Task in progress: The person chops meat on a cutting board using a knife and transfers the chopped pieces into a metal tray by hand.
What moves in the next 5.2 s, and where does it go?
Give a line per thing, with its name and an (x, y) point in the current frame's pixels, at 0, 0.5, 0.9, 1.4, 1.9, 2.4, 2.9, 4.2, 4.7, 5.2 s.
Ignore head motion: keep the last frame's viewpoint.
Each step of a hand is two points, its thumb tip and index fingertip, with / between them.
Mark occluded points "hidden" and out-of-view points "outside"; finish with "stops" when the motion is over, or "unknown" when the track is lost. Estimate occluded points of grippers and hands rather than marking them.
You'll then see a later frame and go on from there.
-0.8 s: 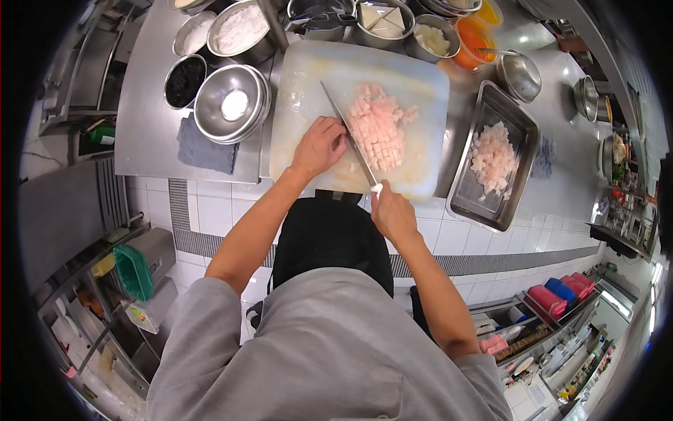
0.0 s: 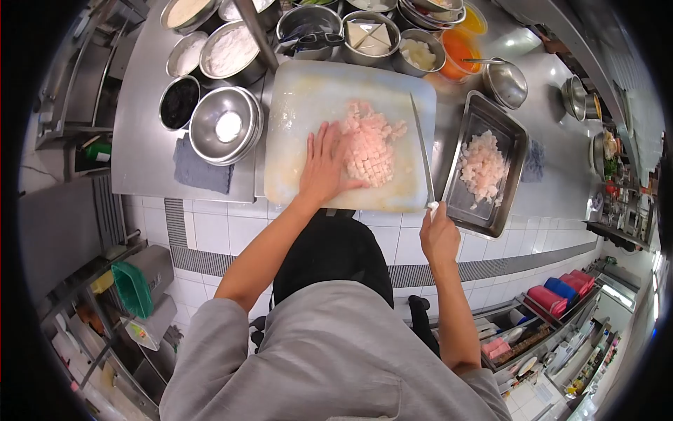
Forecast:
long kitchen knife with yellow handle: (427, 172) (422, 194) (382, 192) (369, 185) (497, 218) (507, 217) (501, 227) (503, 218) (392, 155) (381, 196)
portion of diced pink meat: (370, 143) (371, 143) (369, 146) (369, 140) (492, 167) (482, 164) stops
left hand: (364, 183)/(350, 128) (379, 150)/(379, 100) (398, 151)/(397, 135) (371, 129)/(372, 116) (495, 170)/(501, 163) (488, 174)/(499, 154) (496, 167)/(508, 156) (476, 170)/(484, 160) (313, 129)/(315, 115) (386, 153)/(380, 127)
right hand: (424, 210)/(434, 205) (423, 226)/(428, 225) (371, 212)/(373, 222) (371, 207)/(371, 211) (486, 234)/(482, 238) (497, 231)/(494, 234) (497, 242)/(498, 245) (493, 244)/(496, 245) (412, 178)/(417, 169) (376, 221)/(375, 228)

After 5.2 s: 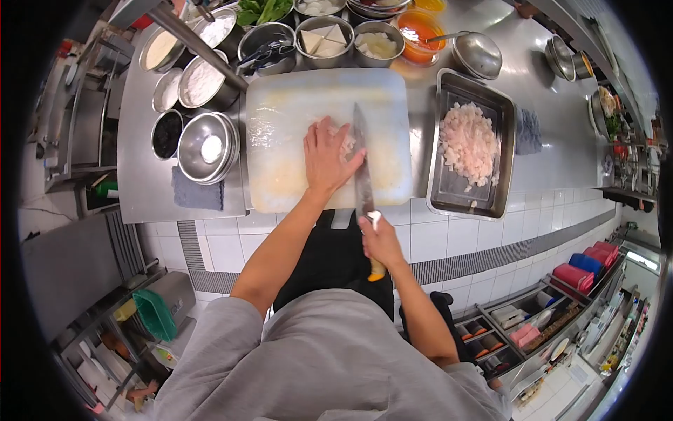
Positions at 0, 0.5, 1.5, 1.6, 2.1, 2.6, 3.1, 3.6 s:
long kitchen knife with yellow handle: (364, 192) (328, 183) (497, 189) (502, 192) (456, 189) (360, 195) (324, 209) (488, 224)
portion of diced pink meat: (339, 145) (315, 141) (471, 138) stops
left hand: (358, 148)/(347, 123) (318, 128)/(314, 117) (513, 163)/(515, 149) (515, 159)/(518, 147) (349, 88)/(352, 81) (269, 142)/(274, 131) (323, 153)/(321, 134) (488, 141)/(503, 131)
right hand: (362, 217)/(363, 224) (330, 206)/(337, 210) (488, 196)/(486, 202) (494, 203)/(492, 209) (458, 222)/(463, 217) (383, 214)/(387, 205) (325, 222)/(329, 230) (478, 246)/(471, 254)

